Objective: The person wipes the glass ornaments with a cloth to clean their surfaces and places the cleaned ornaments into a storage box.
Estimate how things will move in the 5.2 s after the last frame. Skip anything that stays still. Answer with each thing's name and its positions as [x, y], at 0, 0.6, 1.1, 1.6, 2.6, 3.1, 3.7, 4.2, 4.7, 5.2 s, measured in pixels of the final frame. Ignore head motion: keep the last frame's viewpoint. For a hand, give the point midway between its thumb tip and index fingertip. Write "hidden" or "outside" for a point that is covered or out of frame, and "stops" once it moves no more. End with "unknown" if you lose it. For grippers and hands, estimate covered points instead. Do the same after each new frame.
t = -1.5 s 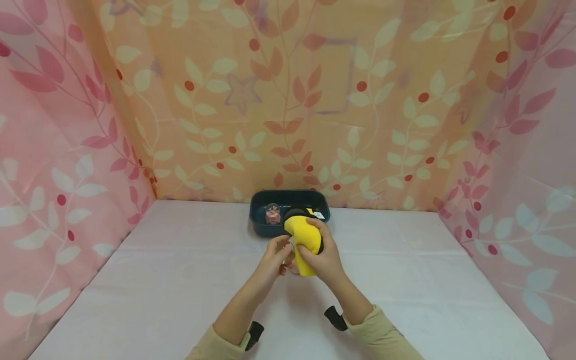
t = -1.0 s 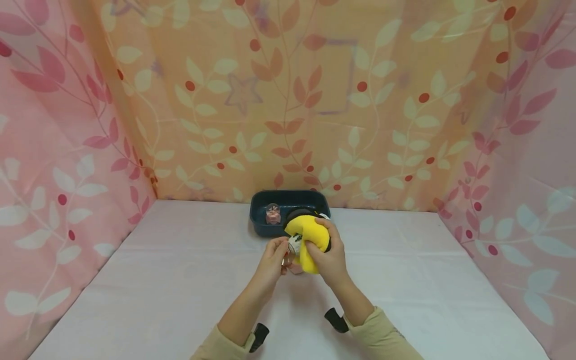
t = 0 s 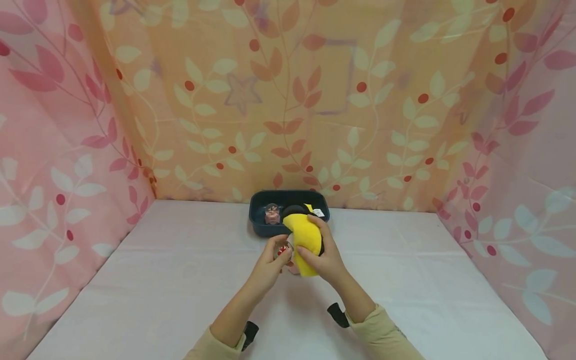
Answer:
right hand: [301, 235] [305, 239] [312, 234] [317, 228] [305, 238] [309, 236] [318, 228] [302, 233] [306, 236] [309, 235]

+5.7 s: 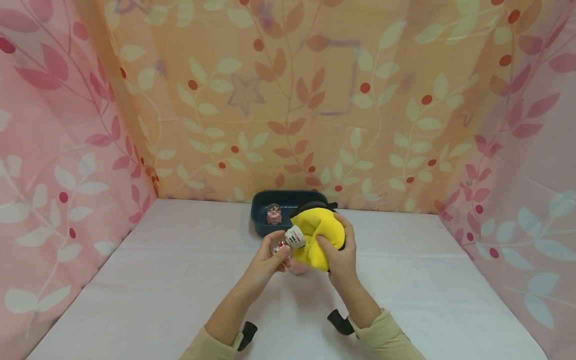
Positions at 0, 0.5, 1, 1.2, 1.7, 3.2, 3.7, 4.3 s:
yellow cleaning cloth: [319, 236] [307, 238] [315, 233] [313, 230] [314, 238] [315, 244] [310, 241] [331, 248]
left hand: [287, 241] [291, 241] [286, 237] [287, 236] [288, 239] [280, 234] [286, 238] [287, 227]
right hand: [323, 227] [305, 232] [320, 220] [313, 220] [315, 225] [315, 228] [310, 226] [336, 234]

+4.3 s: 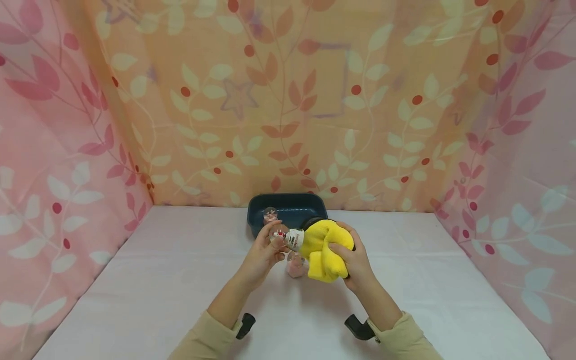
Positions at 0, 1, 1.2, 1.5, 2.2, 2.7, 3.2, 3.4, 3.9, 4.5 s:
yellow cleaning cloth: [327, 250] [349, 262] [347, 263] [350, 266] stops
glass globe with white base: [287, 237] [286, 217] [291, 215] stops
left hand: [282, 229] [283, 210] [289, 211] [291, 212] [289, 214] [282, 213] [276, 216] [273, 221] [266, 233] [274, 257]
right hand: [332, 235] [356, 247] stops

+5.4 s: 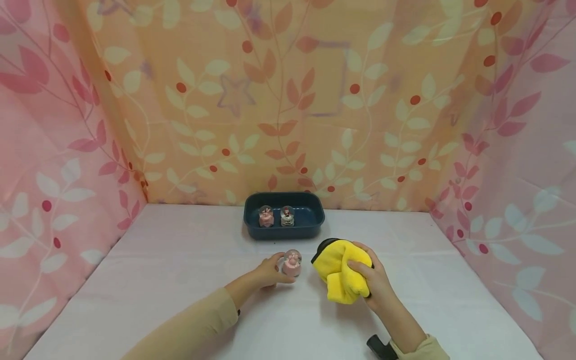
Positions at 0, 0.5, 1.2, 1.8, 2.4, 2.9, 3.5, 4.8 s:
yellow cleaning cloth: [343, 270] [344, 271] [343, 274] [343, 274] [341, 273] [338, 271] [335, 238] [316, 238]
glass globe with pink base: [292, 263] [292, 263] [289, 259] [283, 251] [282, 239] [281, 232] [285, 232] [296, 249]
left hand: [288, 268] [291, 269] [289, 267] [285, 260] [286, 249] [285, 244] [289, 241] [298, 253]
right hand: [350, 253] [352, 255] [351, 255] [351, 256] [349, 255] [346, 253] [344, 227] [317, 222]

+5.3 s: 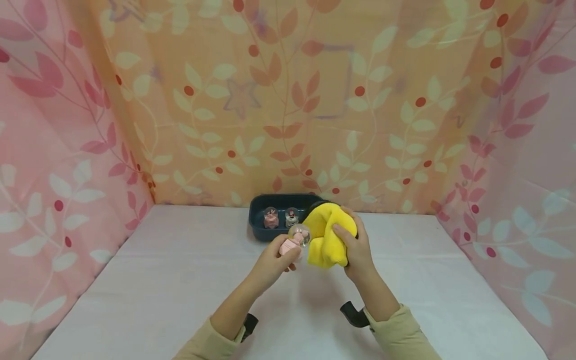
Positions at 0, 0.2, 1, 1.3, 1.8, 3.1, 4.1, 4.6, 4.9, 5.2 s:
yellow cleaning cloth: [328, 235] [325, 232] [316, 236] [319, 234] [323, 234] [321, 235] [322, 238] [326, 236] [317, 239] [318, 239]
right hand: [334, 219] [323, 223] [315, 232] [320, 230] [329, 222] [318, 236] [326, 230] [329, 226] [315, 236] [317, 237]

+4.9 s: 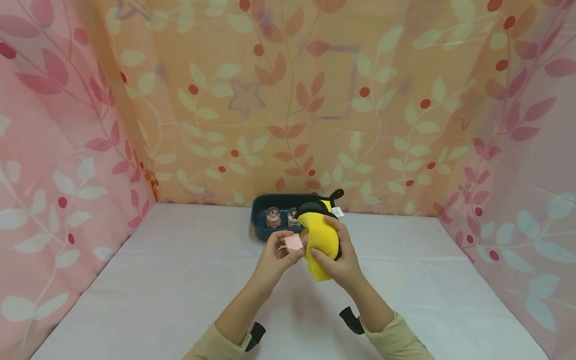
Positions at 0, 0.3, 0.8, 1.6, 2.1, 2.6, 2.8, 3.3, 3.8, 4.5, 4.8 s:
right hand: [318, 237] [321, 238] [324, 238] [331, 231] [326, 234] [312, 241] [313, 242] [322, 236] [330, 231] [311, 237] [315, 237]

